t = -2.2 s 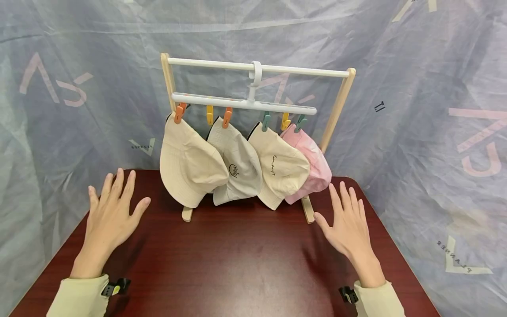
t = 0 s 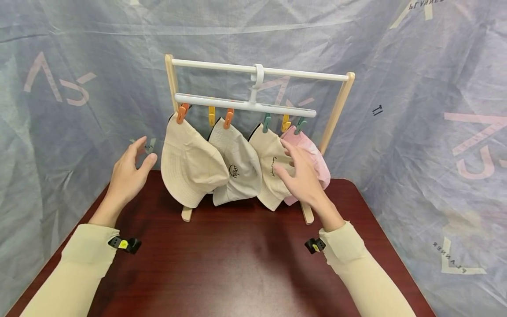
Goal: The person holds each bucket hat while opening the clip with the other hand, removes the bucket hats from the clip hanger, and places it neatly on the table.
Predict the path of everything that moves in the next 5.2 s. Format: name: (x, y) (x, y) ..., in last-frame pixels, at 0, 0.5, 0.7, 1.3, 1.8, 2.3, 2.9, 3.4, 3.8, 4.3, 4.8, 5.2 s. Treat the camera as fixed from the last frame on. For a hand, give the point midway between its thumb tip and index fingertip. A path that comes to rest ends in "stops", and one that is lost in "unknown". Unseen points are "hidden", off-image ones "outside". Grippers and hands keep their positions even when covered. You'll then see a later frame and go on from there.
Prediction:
left hand: (149, 145) (156, 140) (158, 139) (162, 135) (165, 134) (168, 133) (166, 135) (165, 139) (165, 143) (169, 146) stops
right hand: (277, 152) (265, 144) (259, 143) (246, 142) (240, 143) (235, 143) (231, 143) (219, 140) (207, 132) (196, 125) (189, 120) (186, 115)

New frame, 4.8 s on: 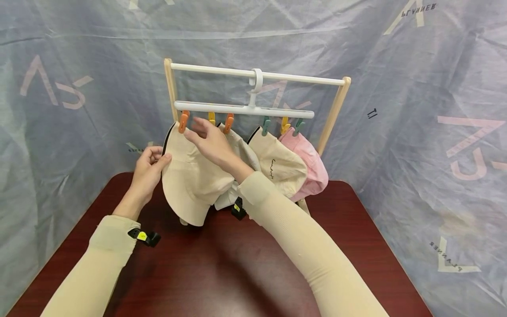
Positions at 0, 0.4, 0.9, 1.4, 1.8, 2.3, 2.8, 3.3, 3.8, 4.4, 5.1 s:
right hand: (189, 123) (185, 118) stops

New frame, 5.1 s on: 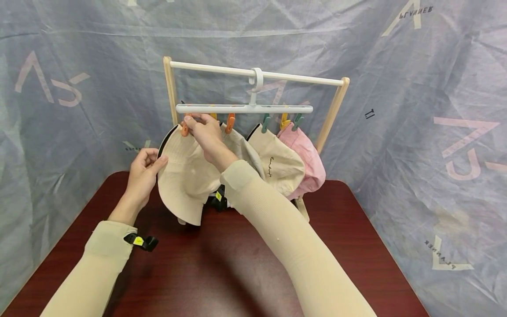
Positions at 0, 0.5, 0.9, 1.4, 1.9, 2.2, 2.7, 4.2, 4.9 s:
orange hanger clip: (186, 126) (186, 127) (186, 127) (186, 127) (186, 125) (186, 125) (187, 124) (188, 122) (189, 115)
left hand: (165, 155) (163, 157) (160, 159) (158, 160) stops

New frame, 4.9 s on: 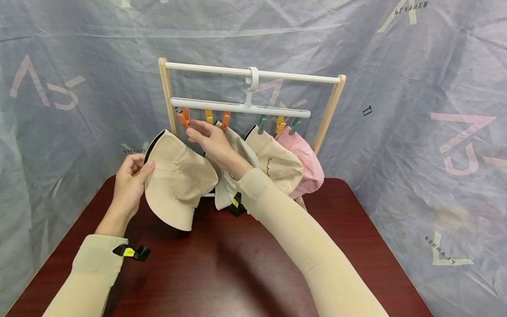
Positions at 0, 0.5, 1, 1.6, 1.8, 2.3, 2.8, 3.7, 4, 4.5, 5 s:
plain beige bucket hat: (177, 180) (179, 179) (182, 180) (187, 183) (190, 183) (192, 184) stops
left hand: (151, 161) (152, 160) (155, 161) (160, 163) (163, 164) stops
right hand: (188, 124) (203, 129) (216, 141) (234, 155) (237, 162) (241, 176) (235, 183) (232, 191) (228, 196) (223, 200) (216, 205)

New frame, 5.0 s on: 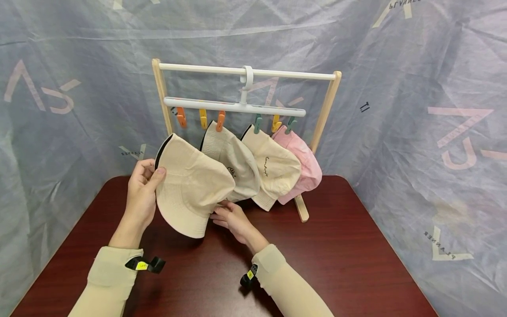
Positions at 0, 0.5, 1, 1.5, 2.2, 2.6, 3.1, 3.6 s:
plain beige bucket hat: (191, 187) (190, 186) (185, 189) (175, 192) (165, 201) (160, 206) (155, 213) (147, 219)
left hand: (162, 166) (157, 166) (147, 171) (133, 182) (122, 200) (115, 207) (111, 220) (102, 229)
right hand: (214, 205) (217, 205) (219, 203) (215, 202) (211, 202) (206, 202) (202, 206) (193, 209)

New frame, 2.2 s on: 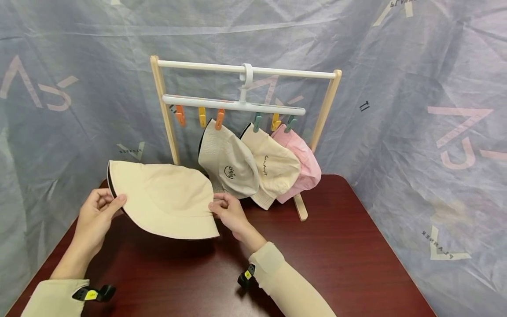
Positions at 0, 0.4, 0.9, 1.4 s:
plain beige bucket hat: (164, 200) (159, 205) (154, 212) (145, 217)
left hand: (120, 199) (113, 206) (109, 218) (100, 228)
right hand: (209, 201) (205, 201) (201, 205) (192, 208)

